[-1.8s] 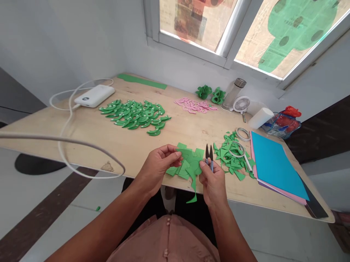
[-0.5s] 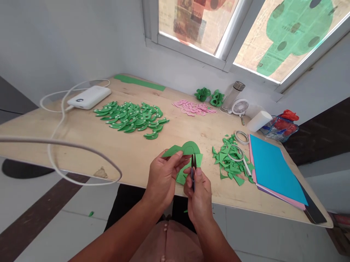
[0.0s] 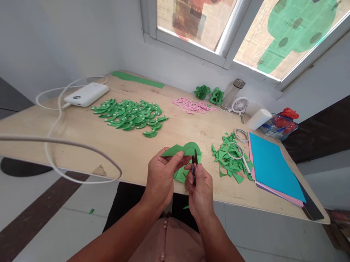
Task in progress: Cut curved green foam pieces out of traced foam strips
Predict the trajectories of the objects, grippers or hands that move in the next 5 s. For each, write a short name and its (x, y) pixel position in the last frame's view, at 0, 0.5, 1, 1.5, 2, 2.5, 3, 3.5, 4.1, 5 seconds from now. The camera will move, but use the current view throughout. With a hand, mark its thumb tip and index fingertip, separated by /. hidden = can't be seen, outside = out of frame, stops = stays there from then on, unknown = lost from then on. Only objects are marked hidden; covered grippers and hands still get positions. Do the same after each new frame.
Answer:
left hand: (188, 152)/(180, 155) (188, 153)/(180, 155) (188, 153)/(180, 154) (188, 153)/(179, 154) (187, 152)/(180, 153) (186, 152)/(179, 153) (183, 152)/(176, 154) (180, 151)/(172, 151) (183, 154)/(174, 156) (187, 156)/(180, 158)
right hand: (199, 163)/(188, 172) (200, 163)/(189, 172) (200, 164)/(188, 174) (201, 164)/(188, 172) (200, 164)/(188, 172) (199, 164)/(188, 173) (198, 164)/(188, 175) (197, 164)/(188, 174) (193, 166)/(181, 174) (193, 165)/(185, 177)

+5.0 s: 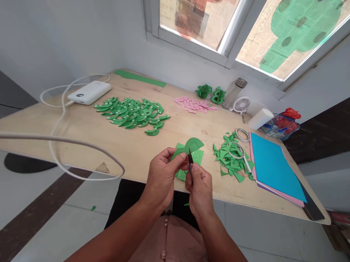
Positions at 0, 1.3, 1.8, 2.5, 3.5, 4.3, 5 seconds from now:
traced curved green foam piece: (187, 148) (186, 149) (184, 151) (184, 152) stops
right hand: (195, 163)/(187, 175) (194, 164)/(184, 174) (193, 165)/(182, 175) (193, 168)/(183, 177) stops

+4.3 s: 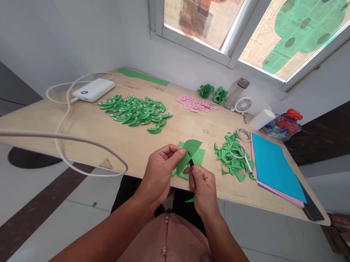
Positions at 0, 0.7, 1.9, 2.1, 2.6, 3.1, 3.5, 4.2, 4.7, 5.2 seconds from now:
right hand: (196, 165)/(183, 177) (194, 165)/(184, 176) (195, 165)/(196, 182) (195, 164)/(195, 183) (196, 165)/(194, 184) (196, 166)/(195, 185) (197, 165)/(195, 185) (194, 165)/(194, 183) stops

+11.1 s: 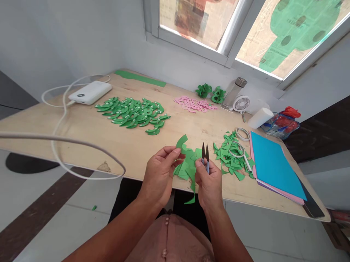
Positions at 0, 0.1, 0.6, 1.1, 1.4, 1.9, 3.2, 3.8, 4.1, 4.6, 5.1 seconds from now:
small thread snips with black blades: (206, 157) (207, 156) (199, 159) (205, 154) (203, 155) (192, 167) stops
traced curved green foam piece: (180, 146) (182, 147) (188, 148) (191, 153) (191, 151) (191, 148) (192, 150) (192, 150) (192, 151) (192, 152) (191, 154)
left hand: (183, 150)/(178, 152) (187, 153)/(182, 154) (189, 155)/(185, 158) (193, 163)/(188, 165) (188, 160)/(184, 161) (188, 155)/(181, 158) (190, 155)/(182, 159) (189, 155)/(181, 160) (190, 156)/(181, 160) (189, 156)/(180, 160) (186, 156)/(181, 160)
right hand: (197, 160)/(197, 167) (197, 159)/(197, 166) (190, 162)/(191, 170) (195, 156)/(195, 163) (197, 157)/(194, 162) (196, 167)/(185, 177) (195, 165)/(185, 174) (192, 166)/(185, 175) (194, 166)/(185, 176) (193, 167)/(185, 177) (192, 168)/(186, 178)

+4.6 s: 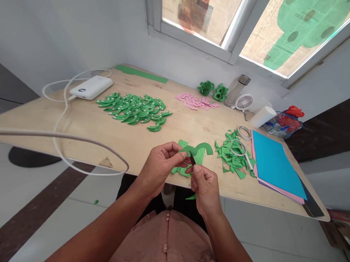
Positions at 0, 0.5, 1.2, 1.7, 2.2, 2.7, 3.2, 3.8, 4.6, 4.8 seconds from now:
traced curved green foam piece: (195, 150) (194, 151) (187, 139) (191, 139) (191, 139) (191, 138) (191, 139) (192, 139) (189, 139) (188, 139)

